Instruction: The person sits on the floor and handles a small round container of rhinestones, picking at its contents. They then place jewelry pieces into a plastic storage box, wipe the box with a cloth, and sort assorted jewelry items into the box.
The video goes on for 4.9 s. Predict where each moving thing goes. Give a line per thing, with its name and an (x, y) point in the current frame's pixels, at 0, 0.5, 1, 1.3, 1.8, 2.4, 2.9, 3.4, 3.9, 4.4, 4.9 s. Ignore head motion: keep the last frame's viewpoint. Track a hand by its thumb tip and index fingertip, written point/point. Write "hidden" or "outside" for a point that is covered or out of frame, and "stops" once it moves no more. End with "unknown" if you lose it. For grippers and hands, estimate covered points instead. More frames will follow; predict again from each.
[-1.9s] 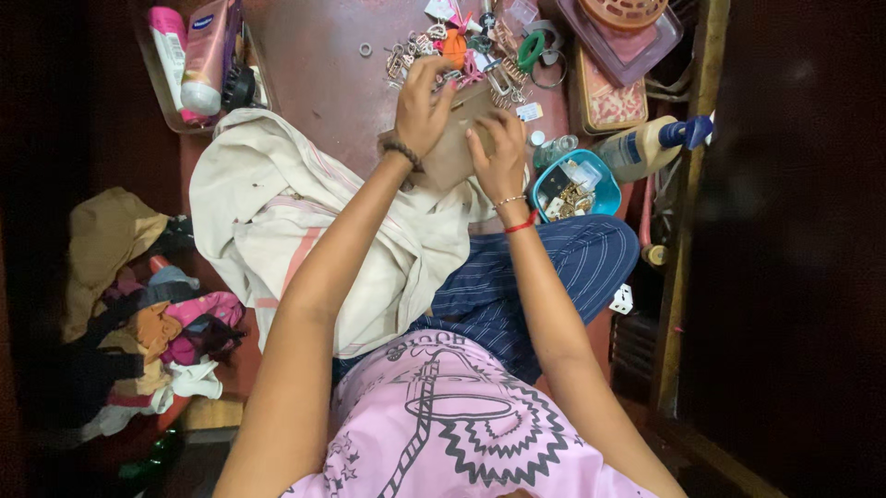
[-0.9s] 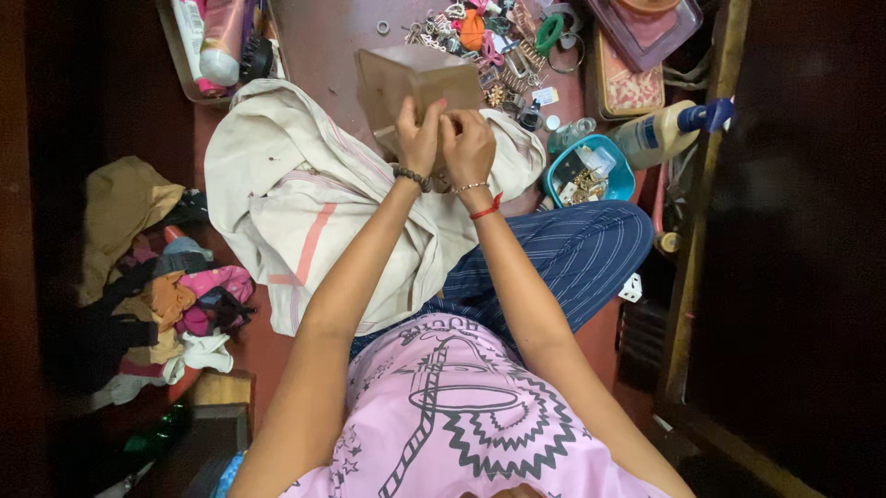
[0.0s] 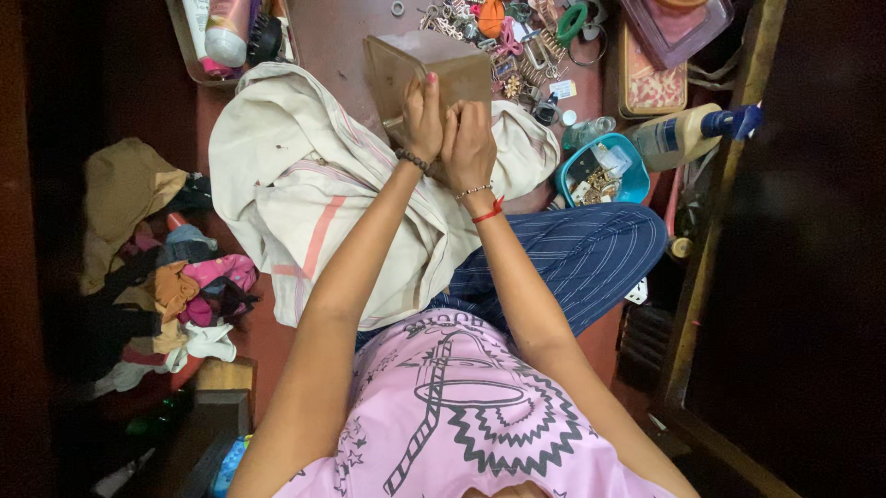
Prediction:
translucent brown plastic box: (426, 91) (433, 90) (432, 91) (432, 90) (440, 81) stops
left hand: (430, 79)/(440, 82) (446, 78)/(429, 77) (445, 80)/(444, 76) (450, 81)/(452, 84) (468, 84)/(451, 62) (470, 86)/(453, 65) (470, 86)/(459, 74) (472, 89)/(462, 79) (472, 84)/(465, 71) (473, 85)/(468, 101) (468, 86)/(471, 97)
right hand: (450, 113)/(456, 110) (453, 116)/(462, 116) (448, 115)/(463, 121) (454, 112)/(466, 119) (463, 120)/(472, 120) (465, 127)/(472, 123) (463, 127)/(480, 128) (465, 127)/(481, 129) (466, 123)/(479, 131) stops

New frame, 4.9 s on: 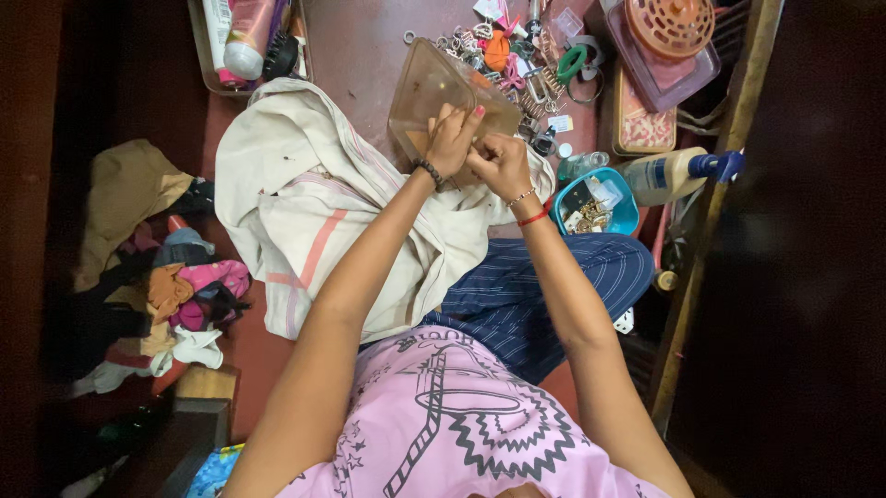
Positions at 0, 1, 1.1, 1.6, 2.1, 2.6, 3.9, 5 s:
translucent brown plastic box: (448, 107) (453, 108) (452, 109) (451, 108) (450, 100) (446, 105) (425, 107) (413, 143)
left hand: (479, 113)/(480, 124) (480, 107)/(478, 125) (481, 107)/(480, 122) (483, 108)/(486, 115) (493, 100)/(485, 119) (453, 90)/(443, 117) (446, 178)/(438, 172) (476, 150)/(480, 113)
right hand: (471, 152)/(483, 158) (474, 143)/(487, 151) (474, 142)/(488, 150) (470, 150)/(474, 150) (469, 157)/(476, 156) (492, 148)/(489, 158) (510, 142)/(517, 139) (478, 148)/(487, 112)

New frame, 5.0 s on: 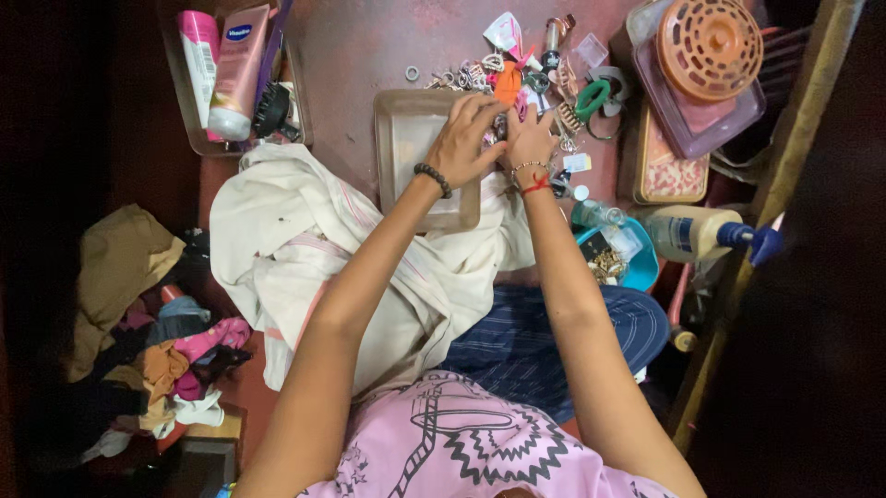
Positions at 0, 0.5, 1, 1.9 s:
bunch of small metallic hair clips: (515, 136) (515, 136) (505, 129) (432, 192)
left hand: (499, 147)/(503, 107) (489, 150)/(490, 124) (481, 167)/(481, 144) (444, 142)/(445, 119)
right hand: (502, 142)/(511, 104) (504, 126)/(503, 120) (520, 140)/(519, 121) (451, 145)/(459, 134)

